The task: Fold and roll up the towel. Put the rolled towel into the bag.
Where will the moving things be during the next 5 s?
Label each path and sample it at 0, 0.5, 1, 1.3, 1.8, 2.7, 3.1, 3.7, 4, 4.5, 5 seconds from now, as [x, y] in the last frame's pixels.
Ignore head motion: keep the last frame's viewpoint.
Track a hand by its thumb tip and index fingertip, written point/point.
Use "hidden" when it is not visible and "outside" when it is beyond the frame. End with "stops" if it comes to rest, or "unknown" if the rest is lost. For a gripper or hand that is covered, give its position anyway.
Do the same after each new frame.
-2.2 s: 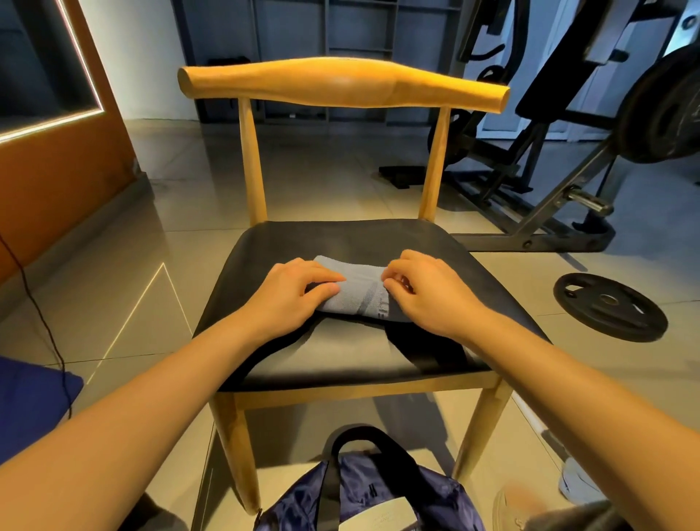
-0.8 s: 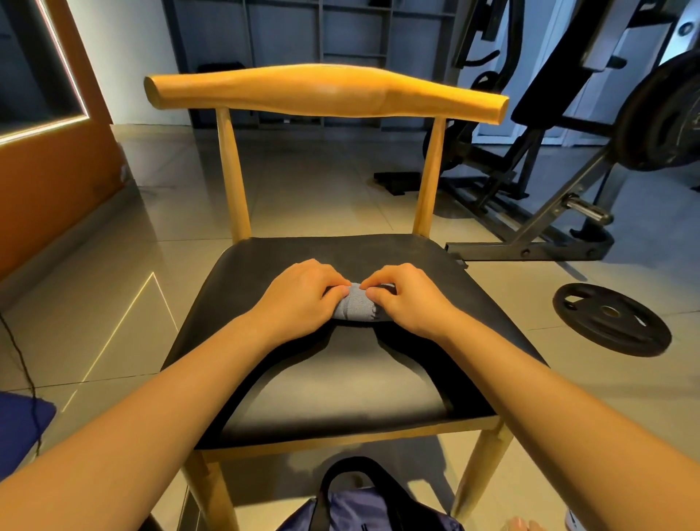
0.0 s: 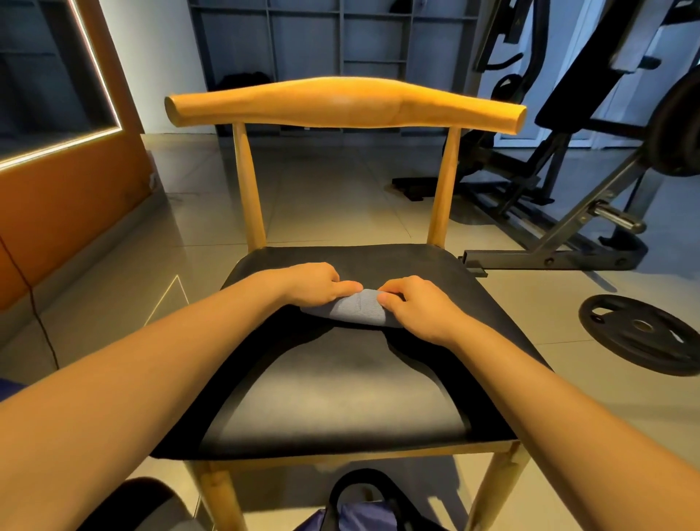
light blue towel: [359, 308] [365, 333] [399, 450] outside outside outside outside outside outside outside outside
navy duffel bag: [366, 517] [366, 517] [366, 517] [366, 517] [366, 517] outside outside outside outside outside outside
left hand: [361, 285]/[332, 306] [368, 310]/[325, 323] [394, 377]/[360, 391] [422, 491]/[380, 509] outside outside outside outside outside outside outside
right hand: [381, 292]/[375, 303] [391, 326]/[384, 324] [411, 378]/[400, 356] outside/[370, 529] outside outside outside outside outside outside outside

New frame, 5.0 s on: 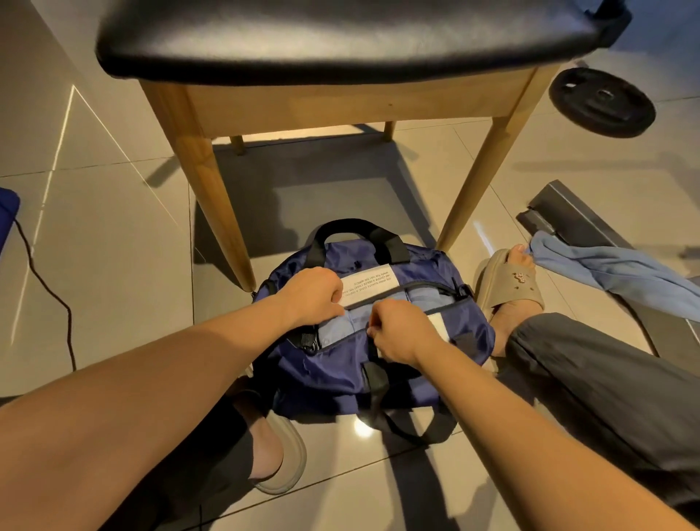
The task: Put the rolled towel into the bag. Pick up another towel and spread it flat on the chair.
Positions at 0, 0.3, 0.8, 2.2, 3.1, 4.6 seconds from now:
light blue towel: [623, 272] [623, 272] [623, 272] [651, 282] outside outside
navy duffel bag: [370, 331] [370, 332] [353, 342] [335, 250] stops
left hand: [344, 311]/[331, 302] [328, 275]/[322, 284] [394, 251]/[382, 256] [552, 243]/[545, 247] outside outside
right hand: [374, 326]/[377, 327] [384, 334]/[386, 338] [442, 296]/[447, 312] [643, 266]/[652, 270] outside outside

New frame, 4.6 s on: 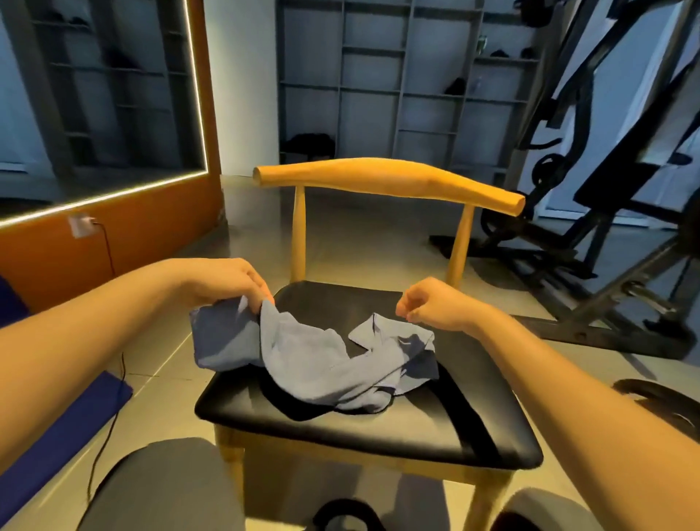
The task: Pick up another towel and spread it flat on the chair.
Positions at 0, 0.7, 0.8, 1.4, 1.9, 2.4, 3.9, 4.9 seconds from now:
light blue towel: [323, 361] [336, 337] [344, 310] [370, 296] [384, 372] [377, 375] [400, 334] [413, 378]
left hand: [263, 311]/[268, 316] [274, 255]/[263, 267] [277, 221]/[269, 235] [317, 209]/[314, 223] [363, 380]/[353, 386] [308, 454]/[306, 421] [425, 257]/[418, 257] [329, 366]/[336, 375]
right hand: [414, 316]/[401, 319] [407, 282]/[414, 290] [419, 231]/[421, 242] [410, 217]/[413, 227] [417, 417]/[427, 429] [464, 355]/[488, 373] [429, 266]/[415, 260] [528, 375]/[513, 376]

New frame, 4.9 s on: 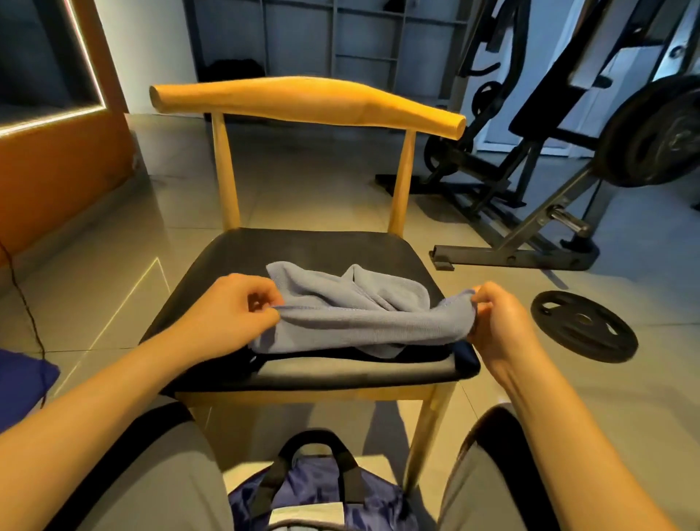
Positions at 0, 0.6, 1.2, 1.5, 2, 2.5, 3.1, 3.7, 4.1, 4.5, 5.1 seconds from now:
light blue towel: [355, 312] [380, 313] [357, 292] [350, 284] [345, 316] [333, 336] [335, 346] [332, 345] [335, 306] [331, 261] [317, 235]
left hand: [272, 314]/[279, 321] [369, 280]/[369, 287] [343, 228]/[345, 233] [353, 231]/[356, 234] [298, 295]/[301, 297] [283, 345]/[285, 346] [306, 353]/[303, 358] [303, 323]/[311, 298] [266, 259]/[266, 260] [223, 177]/[230, 180] [197, 122]/[212, 122]
right hand: [468, 297]/[455, 299] [434, 286]/[440, 300] [383, 219]/[384, 224] [357, 214]/[357, 215] [356, 262]/[346, 259] [316, 304]/[315, 311] [327, 323]/[337, 322] [324, 323]/[325, 324] [396, 209]/[386, 231] [438, 208]/[419, 195] [432, 171]/[426, 176]

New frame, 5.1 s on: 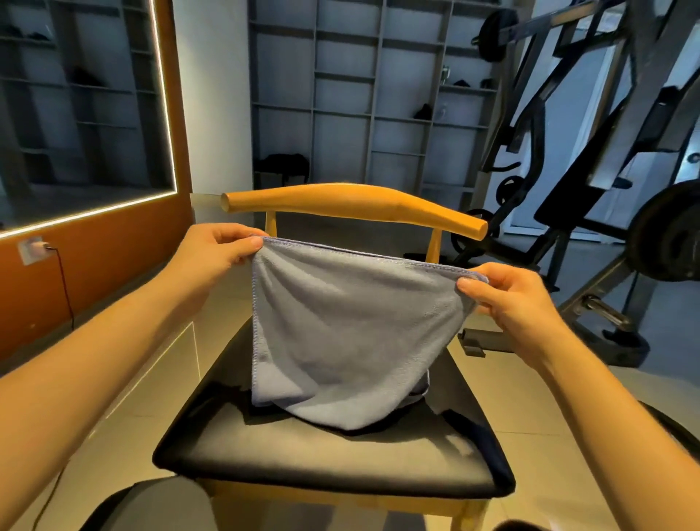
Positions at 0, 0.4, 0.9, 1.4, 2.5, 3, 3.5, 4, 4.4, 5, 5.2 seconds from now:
light blue towel: [350, 331] [359, 307] [376, 300] [389, 355] [408, 398] [404, 380] [406, 386] [413, 382] [380, 350] [371, 320] [372, 329]
left hand: [261, 234]/[272, 233] [254, 209]/[263, 206] [238, 183]/[239, 188] [276, 341]/[287, 326] [407, 364]/[405, 360] [341, 369]/[347, 362] [303, 405]/[317, 409] [329, 407]/[323, 406] [263, 284]/[262, 291] [194, 168]/[202, 171] [208, 173]/[213, 173]
right hand: [457, 279]/[452, 283] [473, 222]/[460, 229] [494, 191]/[481, 195] [430, 231]/[431, 246] [448, 279]/[445, 295] [439, 264]/[438, 253] [452, 269]/[458, 269] [465, 262]/[478, 261] [483, 240]/[468, 247] [528, 173]/[504, 174] [518, 173]/[502, 174]

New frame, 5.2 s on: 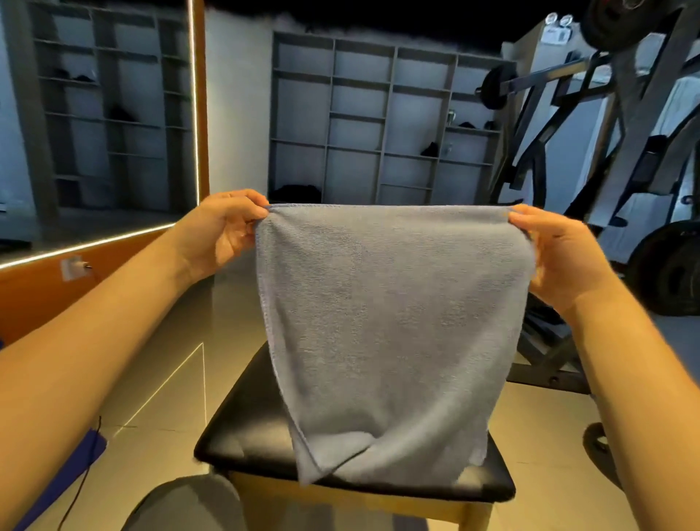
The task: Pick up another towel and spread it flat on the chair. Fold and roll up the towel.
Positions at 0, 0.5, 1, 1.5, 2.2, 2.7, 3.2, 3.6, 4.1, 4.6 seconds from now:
light blue towel: [392, 337] [365, 422] [357, 415] [360, 392] [361, 397] [365, 399] [358, 396] [362, 396] [351, 399] [353, 399]
left hand: [266, 211]/[272, 212] [300, 325]/[304, 325] [300, 336]/[305, 336] [373, 398]/[364, 405] [379, 402]/[371, 384] [357, 405]/[356, 394] [319, 438]/[297, 439] [298, 422]/[295, 429] [254, 431]/[242, 450] [265, 389]/[257, 402]
right hand: [506, 218]/[494, 219] [433, 332]/[429, 336] [415, 346]/[412, 349] [420, 419]/[426, 435] [432, 448]/[440, 470] [436, 424]/[443, 443] [392, 427]/[390, 436] [390, 429]/[390, 436] [388, 430]/[389, 436] [397, 441]/[397, 414]

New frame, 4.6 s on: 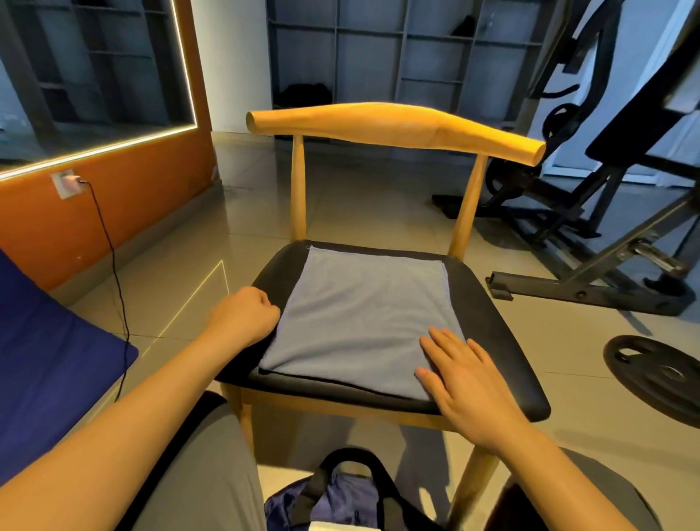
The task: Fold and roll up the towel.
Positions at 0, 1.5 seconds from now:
left hand: [271, 307]/[264, 320] [267, 350]/[268, 361]
right hand: [419, 362]/[419, 333] [469, 389]/[468, 390]

